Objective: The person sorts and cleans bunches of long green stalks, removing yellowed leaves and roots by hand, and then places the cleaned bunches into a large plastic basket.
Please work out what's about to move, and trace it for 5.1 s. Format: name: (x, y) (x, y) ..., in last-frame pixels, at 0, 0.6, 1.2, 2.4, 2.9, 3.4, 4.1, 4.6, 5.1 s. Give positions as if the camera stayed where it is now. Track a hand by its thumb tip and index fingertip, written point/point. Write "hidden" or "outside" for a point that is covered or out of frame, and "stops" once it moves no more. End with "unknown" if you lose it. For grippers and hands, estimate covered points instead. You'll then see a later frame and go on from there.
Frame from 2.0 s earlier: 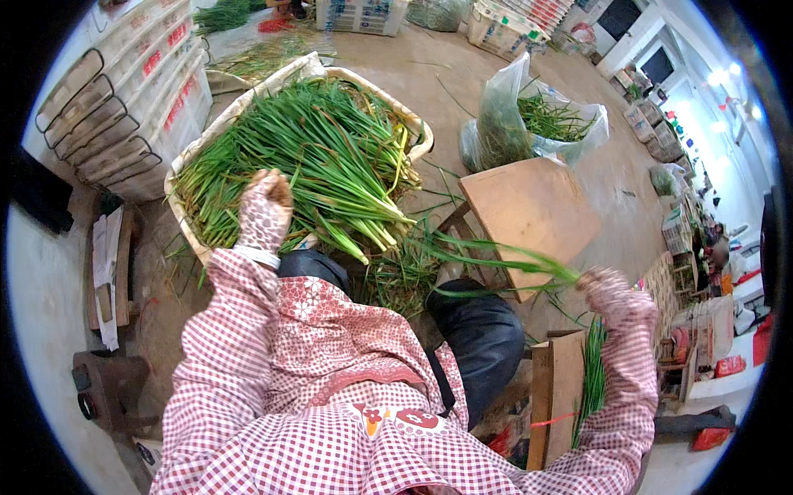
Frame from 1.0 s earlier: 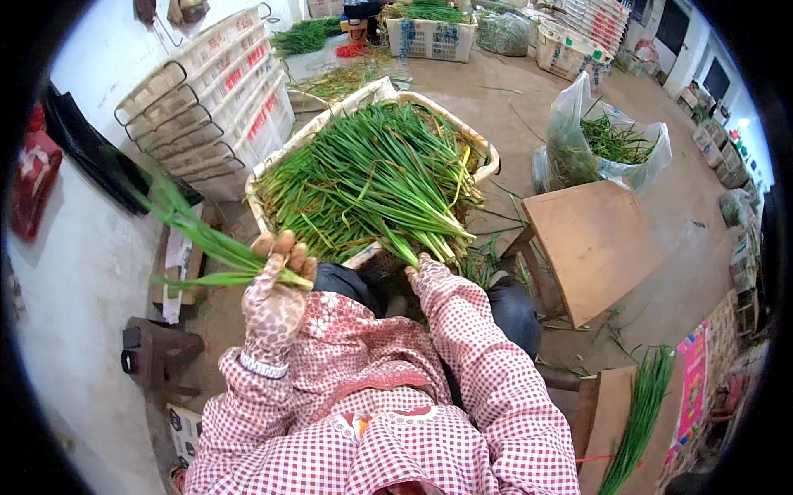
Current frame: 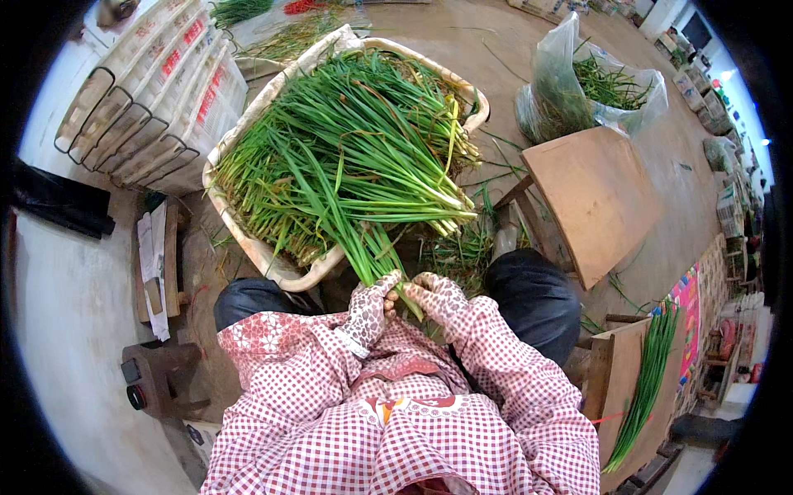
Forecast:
bunch of green stalks: (353, 241) (318, 239) (295, 240) (307, 235) (330, 239) (327, 271) (211, 202) (334, 181) (320, 220)
left hand: (394, 273)/(392, 280) (363, 259)/(371, 255) (344, 261)/(346, 258) (358, 257)/(376, 243) (371, 275)/(377, 258) (356, 326)/(368, 317) (286, 225)/(291, 218) (386, 217)/(393, 214) (353, 264)/(369, 258)
right hand: (405, 286)/(411, 288) (436, 269)/(444, 267) (470, 251)/(468, 251) (474, 141)/(471, 146) (406, 290)/(405, 277) (369, 167)/(378, 157) (460, 219)/(472, 211) (433, 218)/(447, 216) (414, 274)/(403, 286)

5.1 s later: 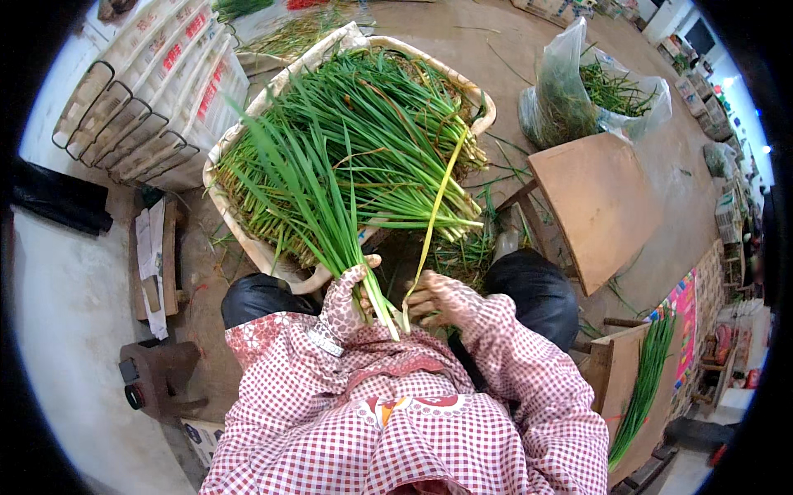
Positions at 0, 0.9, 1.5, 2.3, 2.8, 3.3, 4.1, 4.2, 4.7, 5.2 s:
bunch of green stalks: (328, 223) (342, 228) (271, 218) (318, 236) (312, 237) (333, 233) (343, 234) (348, 233) (323, 232) (284, 215)
left hand: (361, 269)/(377, 262) (376, 288)/(380, 297) (349, 233)/(345, 223) (369, 271)/(375, 251) (375, 269)/(379, 263) (379, 269)/(381, 270) (383, 277)/(388, 276) (385, 279)/(389, 279) (372, 271)/(382, 273) (347, 253)/(352, 253)
right hand: (421, 279)/(409, 290) (404, 289)/(414, 275) (428, 273)/(431, 259) (398, 313)/(401, 304) (470, 224)/(477, 227) (408, 276)/(409, 278) (396, 310)/(407, 303) (394, 304)/(401, 304) (389, 280)/(388, 286) (433, 290)/(448, 276)

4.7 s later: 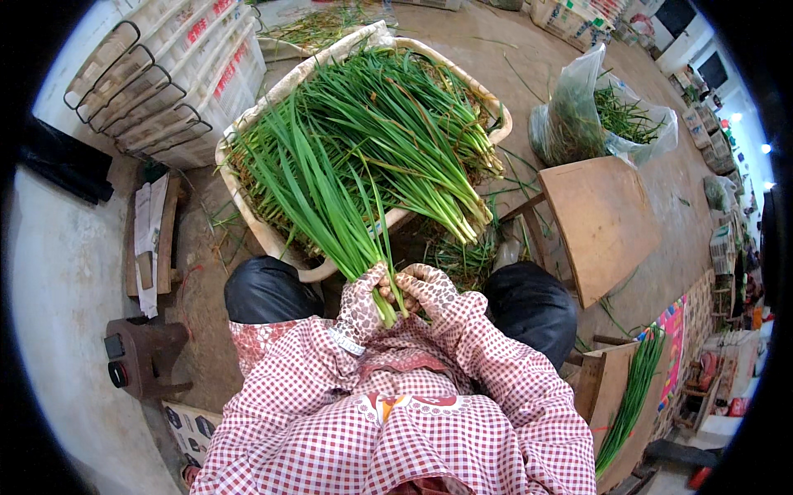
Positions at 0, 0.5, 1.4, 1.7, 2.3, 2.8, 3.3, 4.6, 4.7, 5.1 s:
bunch of green stalks: (335, 223) (298, 202) (199, 194) (325, 215) (264, 191) (260, 203) (257, 214) (355, 188) (348, 194) (314, 182)
left hand: (380, 267)/(389, 269) (357, 246)/(362, 246) (279, 204)/(286, 201) (378, 262)/(385, 271) (352, 237)/(352, 230) (335, 235)/(337, 229) (326, 235)/(328, 225) (383, 236)/(388, 226) (382, 242)/(386, 229) (373, 242)/(379, 232)
right hand: (397, 276)/(395, 282) (437, 290)/(451, 278) (448, 304)/(452, 287) (394, 287)/(405, 289) (479, 213)/(487, 196) (492, 196)/(495, 198) (544, 109)/(537, 112) (430, 306)/(428, 272) (444, 274)/(435, 272) (400, 228)/(394, 220)

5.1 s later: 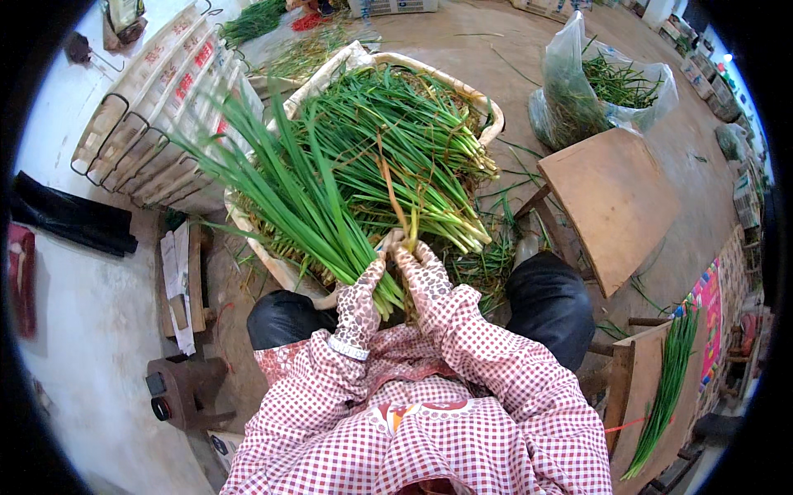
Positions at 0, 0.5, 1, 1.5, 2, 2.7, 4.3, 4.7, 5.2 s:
bunch of green stalks: (310, 217) (239, 194) (324, 223) (348, 256) (207, 230) (260, 264) (366, 231) (328, 233) (249, 229)
left hand: (374, 264)/(379, 253) (303, 220)/(304, 202) (365, 258)/(369, 253) (386, 300)/(406, 292) (281, 241)/(275, 222) (305, 271)/(309, 269) (399, 272)/(407, 266) (383, 286)/(389, 278) (295, 236)/(300, 226)
right hand: (397, 247)/(393, 240) (448, 307)/(457, 288) (441, 265)/(427, 274) (392, 324)/(399, 327) (473, 237)/(482, 219) (544, 166)/(541, 185) (438, 349)/(438, 332) (392, 279)/(392, 267) (433, 281)/(429, 285)

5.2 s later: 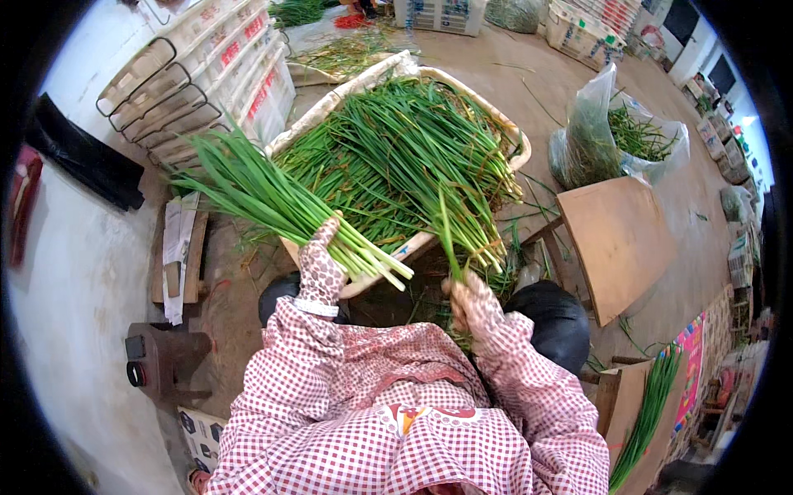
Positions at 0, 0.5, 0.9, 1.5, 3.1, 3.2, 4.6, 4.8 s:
bunch of green stalks: (285, 204) (368, 221) (368, 245) (250, 215) (378, 240) (377, 235) (672, 222) (654, 216)
left hand: (330, 220)/(336, 212) (408, 248)/(409, 248) (409, 296)/(415, 294) (300, 241)/(291, 214) (415, 286)/(423, 280) (416, 284)/(419, 278) (635, 281)/(645, 257) (633, 278)/(632, 246)
right hand: (453, 286)/(447, 290) (429, 296)/(432, 265) (415, 301)/(415, 294) (481, 332)/(488, 321) (424, 317)/(429, 321) (430, 295)/(430, 302) (655, 251)/(655, 235) (629, 249)/(627, 241)

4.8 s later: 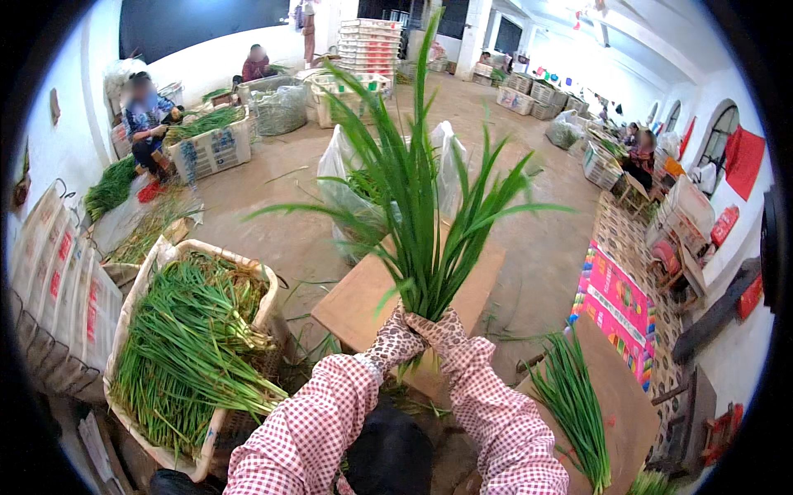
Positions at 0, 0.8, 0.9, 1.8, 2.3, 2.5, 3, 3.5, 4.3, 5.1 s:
bunch of green stalks: (428, 254) (374, 318) (383, 360) (572, 392) (574, 403) stops
bunch of green stalks: hidden hidden hidden hidden hidden (227, 376) (217, 382) (203, 358) (185, 419) (196, 418)
left hand: (434, 335)/(419, 302) (439, 391)/(442, 374) (437, 416)/(443, 399) (284, 409)/(286, 387) (256, 469)/(252, 459) (259, 454)/(248, 441) (173, 432)/(180, 426) (145, 441)/(126, 425) (227, 458)/(232, 454) (220, 434)/(224, 426)
right hand: (405, 316)/(406, 304) (424, 445)/(440, 394) (431, 463)/(440, 418) (617, 454)/(630, 432) (308, 423)/(310, 409) (281, 411)/(284, 374) (272, 413)/(262, 371) (269, 385)/(260, 348) (256, 460)/(263, 455) (235, 423)/(239, 423)

